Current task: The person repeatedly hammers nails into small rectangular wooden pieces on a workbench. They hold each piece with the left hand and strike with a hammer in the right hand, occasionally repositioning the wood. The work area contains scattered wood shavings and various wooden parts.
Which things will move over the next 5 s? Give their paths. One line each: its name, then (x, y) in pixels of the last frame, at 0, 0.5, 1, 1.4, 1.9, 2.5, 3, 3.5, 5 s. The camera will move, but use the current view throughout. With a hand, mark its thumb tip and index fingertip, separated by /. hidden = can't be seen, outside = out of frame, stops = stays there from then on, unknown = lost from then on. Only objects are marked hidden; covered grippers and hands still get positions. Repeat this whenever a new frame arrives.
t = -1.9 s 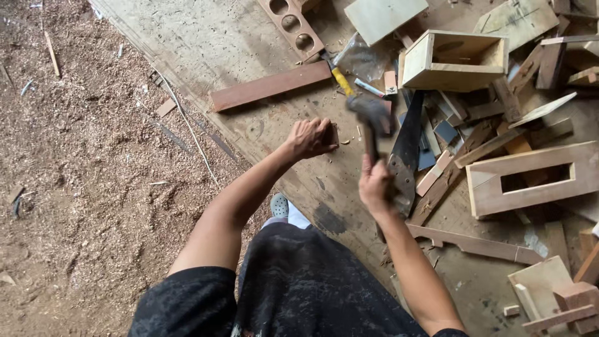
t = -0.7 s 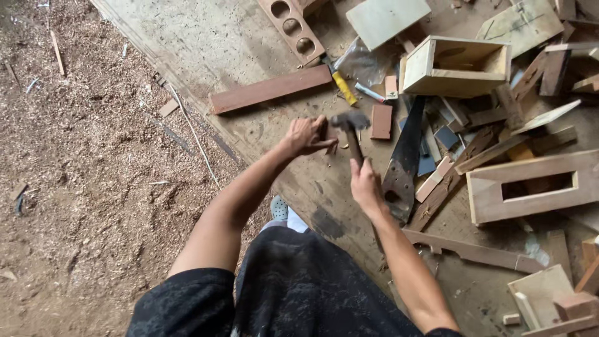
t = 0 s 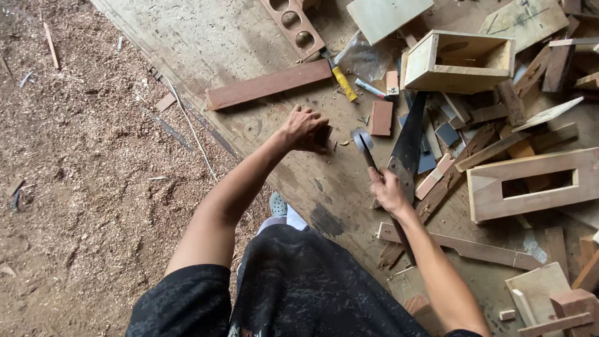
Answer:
claw hammer with wooden handle: (370, 162) (356, 180) (354, 162) (338, 149) (341, 144) (356, 155) (368, 157) (362, 147) (387, 130)
small reddish wooden blocks nailed together: (320, 137) (313, 157) (315, 148) (314, 151) (314, 150) (313, 149) (322, 137) (320, 134) (330, 136)
left hand: (324, 155)/(322, 125) (324, 166)/(310, 149) (323, 146)/(309, 121) (323, 147)/(310, 128) (323, 149)/(310, 134) (300, 140)/(301, 126) (323, 148)/(313, 116) (331, 149)/(309, 124) (331, 151)/(314, 130)
right hand: (370, 173)/(373, 183) (356, 193)/(363, 196) (349, 168)/(351, 178) (337, 157)/(343, 158) (339, 153)/(344, 157) (353, 161)/(357, 166) (364, 166)/(368, 174) (360, 155)/(364, 163) (381, 148)/(382, 160)

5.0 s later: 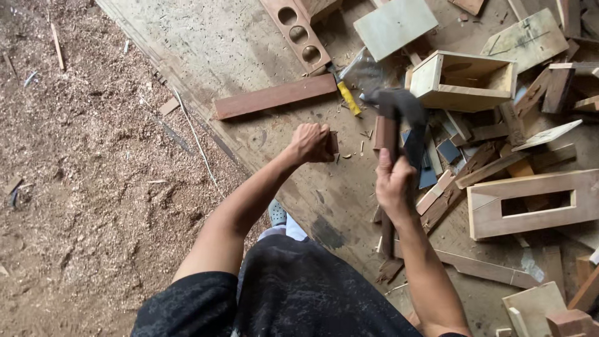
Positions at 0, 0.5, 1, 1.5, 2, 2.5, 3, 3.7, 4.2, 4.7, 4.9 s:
claw hammer with wooden handle: (388, 139) (388, 146) (382, 153) (369, 149) (381, 146) (380, 158) (388, 160) (373, 179) (372, 186) (379, 186) (379, 186)
small reddish wooden blocks nailed together: (331, 143) (330, 145) (329, 145) (334, 137) (331, 141) (329, 140) (322, 145) (323, 138) (333, 152) (354, 153) (355, 152)
left hand: (332, 158)/(316, 137) (332, 160)/(314, 136) (332, 161)/(317, 136) (335, 156)/(322, 130) (334, 158)/(323, 131) (332, 161)/(314, 138) (324, 157)/(314, 128) (331, 162)/(320, 134) (329, 144)/(329, 141) (340, 153)/(347, 140) (340, 151)/(346, 138)
right hand: (382, 156)/(382, 168) (377, 159)/(372, 175) (372, 163)/(377, 173) (361, 158)/(363, 167) (370, 157)/(372, 173) (363, 168)/(361, 184) (376, 168)/(373, 180) (359, 186)/(360, 197) (361, 187)/(368, 197) (353, 162)/(356, 154) (354, 162)/(358, 156)

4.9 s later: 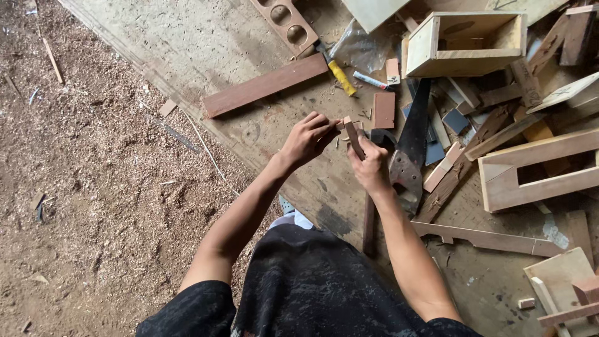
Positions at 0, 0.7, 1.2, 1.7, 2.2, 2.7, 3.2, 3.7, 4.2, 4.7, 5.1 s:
claw hammer with wooden handle: (372, 178) (372, 178) (372, 178) (372, 178) (372, 164) (359, 149) (341, 146) (345, 144) (350, 141) (349, 141) (293, 122)
small reddish wooden blocks nailed together: (350, 135) (345, 140) (332, 150) (318, 128) (308, 128) (307, 128) (308, 130) (306, 131) (306, 127) (291, 107) (298, 115)
left hand: (334, 135)/(339, 121) (332, 141)/(338, 127) (326, 142)/(327, 130) (317, 141)/(324, 135) (312, 143)/(307, 136) (312, 144)/(305, 138) (311, 146)/(306, 140) (312, 145)/(305, 140) (315, 141)/(306, 141) (295, 120)/(298, 114) (283, 108)/(297, 120)
right hand: (351, 145)/(354, 138) (349, 149)/(352, 136) (354, 143)/(356, 131) (334, 133)/(332, 134) (366, 167)/(385, 155) (352, 161)/(353, 164) (338, 159)/(348, 155) (340, 156)/(346, 156) (346, 156)/(349, 166) (356, 154)/(355, 161) (324, 135)/(334, 132)

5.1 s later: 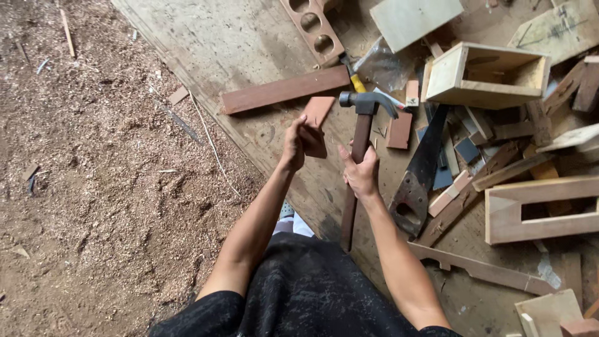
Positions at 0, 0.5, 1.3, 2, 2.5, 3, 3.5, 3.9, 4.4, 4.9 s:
claw hammer with wooden handle: (361, 140) (345, 156) (353, 164) (354, 160) (358, 167) (352, 163) (361, 164) (360, 163) (351, 158) (342, 154)
small reddish wooden blocks nailed together: (315, 124) (315, 118) (318, 118) (322, 129) (318, 127) (317, 133) (314, 136) (308, 122) (303, 116) (304, 115)
left hand: (302, 115)/(314, 128) (312, 126)/(317, 132) (314, 125)/(318, 132) (316, 132)/(320, 140) (323, 138)/(316, 128) (320, 147)/(313, 132) (323, 146)/(311, 142) (307, 118)/(306, 117) (301, 110)/(298, 106) (311, 108)/(287, 91)
right hand: (342, 148)/(351, 147) (349, 163)/(355, 173) (358, 169)/(358, 177) (366, 156)/(362, 166) (357, 170)/(359, 181) (341, 169)/(348, 170) (351, 166)/(354, 176) (355, 167)/(353, 177) (352, 160)/(351, 170) (351, 157)/(355, 169)

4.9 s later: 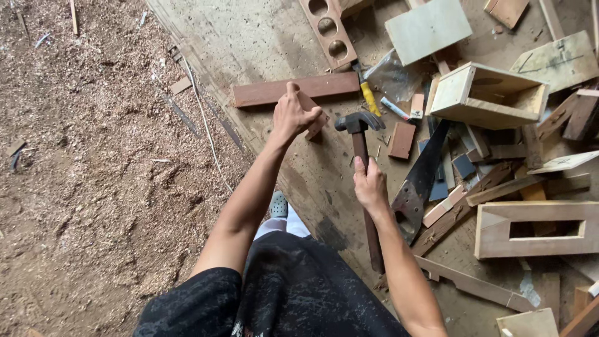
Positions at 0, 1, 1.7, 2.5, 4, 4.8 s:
claw hammer with wooden handle: (360, 151) (374, 147) (392, 151) (356, 164) (353, 155) (366, 161)
small reddish wooden blocks nailed together: (312, 114) (333, 130) (331, 132) (307, 135) (317, 151) (323, 122)
left hand: (319, 108)/(296, 90) (341, 114)/(325, 119) (339, 116)/(323, 120) (340, 121)/(338, 114) (331, 120)/(325, 119) (317, 114)/(309, 105)
right hand: (357, 158)/(359, 171) (372, 154)/(372, 157) (386, 161)/(385, 159) (352, 169)/(355, 173) (350, 160)/(354, 161) (362, 165)/(358, 174)

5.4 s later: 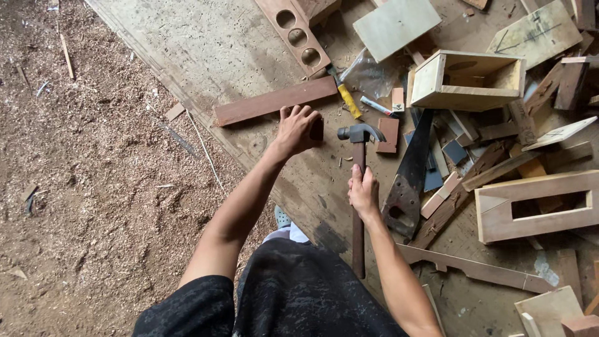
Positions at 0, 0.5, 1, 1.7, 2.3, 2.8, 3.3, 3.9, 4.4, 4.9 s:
claw hammer with wooden handle: (359, 160) (351, 141) (367, 138) (361, 151) (362, 155) (376, 147) (375, 151) (365, 154) (342, 149) (345, 144)
small reddish wooden blocks nailed together: (314, 130) (319, 130) (320, 132) (311, 135) (324, 141) (323, 142) (322, 142) (302, 144) (317, 154) (320, 148)
left hand: (322, 146)/(318, 116) (326, 148)/(320, 117) (327, 149)/(321, 122) (323, 150)/(312, 121) (327, 154)/(310, 134) (326, 154)/(313, 134) (325, 156)/(310, 138) (306, 162)/(309, 131) (310, 174)/(321, 141) (314, 164)/(316, 132)
right hand: (355, 166)/(353, 176) (347, 150)/(353, 155) (363, 149)/(362, 155) (356, 158)/(356, 168) (359, 161)/(360, 172) (371, 159)/(365, 170) (366, 160)/(366, 168) (351, 162)/(354, 163) (318, 162)/(326, 144) (320, 159)/(329, 138)

